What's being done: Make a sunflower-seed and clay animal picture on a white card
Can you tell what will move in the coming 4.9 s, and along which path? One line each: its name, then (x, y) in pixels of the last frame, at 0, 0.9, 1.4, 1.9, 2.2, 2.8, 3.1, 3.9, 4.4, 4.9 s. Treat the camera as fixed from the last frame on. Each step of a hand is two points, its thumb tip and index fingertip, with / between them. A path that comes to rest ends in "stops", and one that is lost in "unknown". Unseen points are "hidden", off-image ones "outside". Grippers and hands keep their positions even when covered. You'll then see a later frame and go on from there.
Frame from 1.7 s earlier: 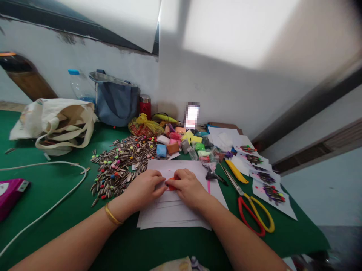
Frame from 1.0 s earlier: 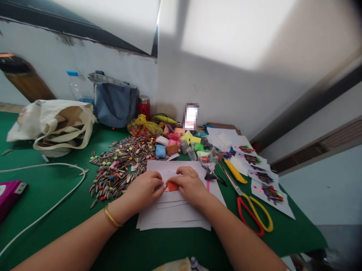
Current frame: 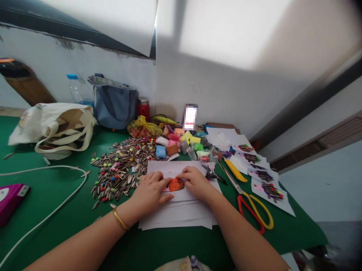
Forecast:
left hand: (172, 196)/(172, 181) (168, 194)/(171, 184) (167, 195)/(170, 185) (157, 194)/(164, 192) (158, 192)/(165, 191) (164, 192)/(170, 185) (169, 202)/(178, 185) (169, 203)/(176, 185) (168, 201)/(181, 189) (173, 206)/(180, 185)
right hand: (188, 181)/(175, 178) (181, 188)/(176, 178) (181, 188)/(177, 178) (181, 188)/(176, 178) (181, 188)/(176, 178) (181, 188)/(177, 178) (182, 185)/(176, 179) (181, 179)/(178, 169) (178, 188)/(177, 172) (205, 165)/(212, 165)

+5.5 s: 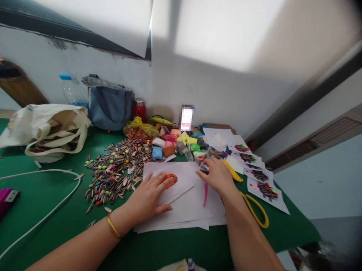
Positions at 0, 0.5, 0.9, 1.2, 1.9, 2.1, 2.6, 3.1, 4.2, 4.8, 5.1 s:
white card with orange clay animal: (171, 184) (170, 184) (170, 183) (171, 183) (171, 184) (168, 195) stops
small clear bag of red clay: (201, 159) (201, 159) (201, 159) (202, 159) (210, 154) (171, 175) (168, 180) (169, 182) (168, 184) (166, 185) (167, 189)
left hand: (168, 208)/(175, 180) (166, 194)/(168, 175) (165, 192)/(167, 174) (166, 191)/(167, 174) (166, 189)/(168, 176) (160, 182)/(163, 174) (161, 182)/(160, 181) (165, 185)/(167, 181) (165, 188)/(167, 186) (163, 185)/(163, 183) (164, 187)/(166, 185)
right hand: (199, 170)/(204, 165) (184, 175)/(181, 172) (186, 171)/(183, 168) (208, 158)/(204, 154) (213, 157)/(211, 153) (182, 178)/(177, 175) (178, 182)/(170, 173) (176, 184)/(167, 177) (172, 191)/(165, 185) (165, 194)/(163, 180) (167, 191)/(166, 186)

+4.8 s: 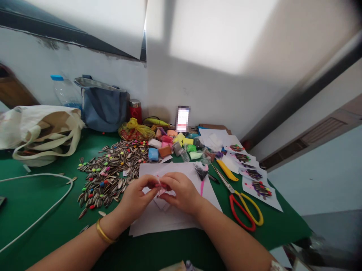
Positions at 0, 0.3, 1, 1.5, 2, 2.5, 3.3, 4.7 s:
left hand: (159, 187)/(159, 185) (159, 189)/(162, 187) (160, 189)/(160, 191) (160, 189)/(159, 192) (161, 190)/(159, 195) (161, 191)/(162, 193) (158, 185)/(163, 185) (160, 190)/(160, 191)
right hand: (161, 196)/(159, 182) (163, 193)/(162, 188) (163, 193)/(160, 188) (165, 192)/(164, 191) (164, 192)/(163, 192) (165, 193)/(167, 197) (167, 190)/(163, 190) (166, 191)/(167, 192)

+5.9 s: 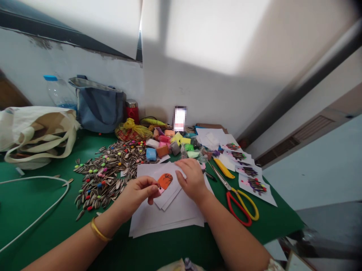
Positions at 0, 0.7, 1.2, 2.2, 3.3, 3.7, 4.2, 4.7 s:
left hand: (160, 185)/(158, 188) (161, 188)/(159, 197) (161, 188)/(162, 193) (158, 185)/(157, 194) (161, 187)/(161, 188) (159, 185)/(161, 187) (160, 189)/(161, 190) (158, 185)/(161, 192)
right hand: (177, 172)/(175, 164) (157, 192)/(162, 192) (156, 197)/(158, 187) (157, 188)/(156, 187) (161, 187)/(165, 189) (171, 180)/(164, 188) (165, 185)/(163, 187) (161, 186)/(159, 186)

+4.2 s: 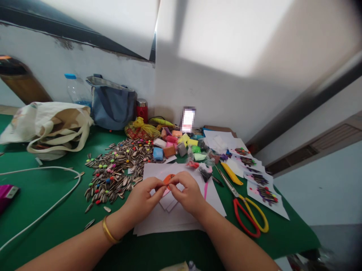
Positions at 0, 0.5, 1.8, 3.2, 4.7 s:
left hand: (166, 189)/(167, 190) (164, 184)/(166, 192) (166, 186)/(168, 186) (165, 181)/(167, 186) (163, 187)/(164, 190)
right hand: (171, 185)/(169, 187) (167, 186)/(166, 185) (168, 189)/(163, 185) (168, 187)/(161, 180) (168, 190)/(166, 193)

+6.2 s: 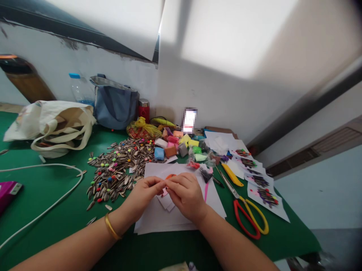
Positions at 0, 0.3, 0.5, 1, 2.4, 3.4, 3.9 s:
tiny piece of red clay: (166, 184) (168, 187) (168, 185) (169, 192) (166, 184) (169, 187) (167, 188)
left hand: (167, 183)/(167, 189) (170, 187)/(170, 192) (170, 186)/(170, 191) (170, 191)/(168, 195) (168, 184)/(165, 191) (169, 188)/(171, 190) (169, 185)/(169, 192)
right hand: (169, 189)/(163, 183) (169, 189)/(165, 185) (170, 187)/(169, 187) (167, 197)/(166, 190) (171, 188)/(165, 183) (169, 187)/(167, 186) (167, 190)/(165, 187)

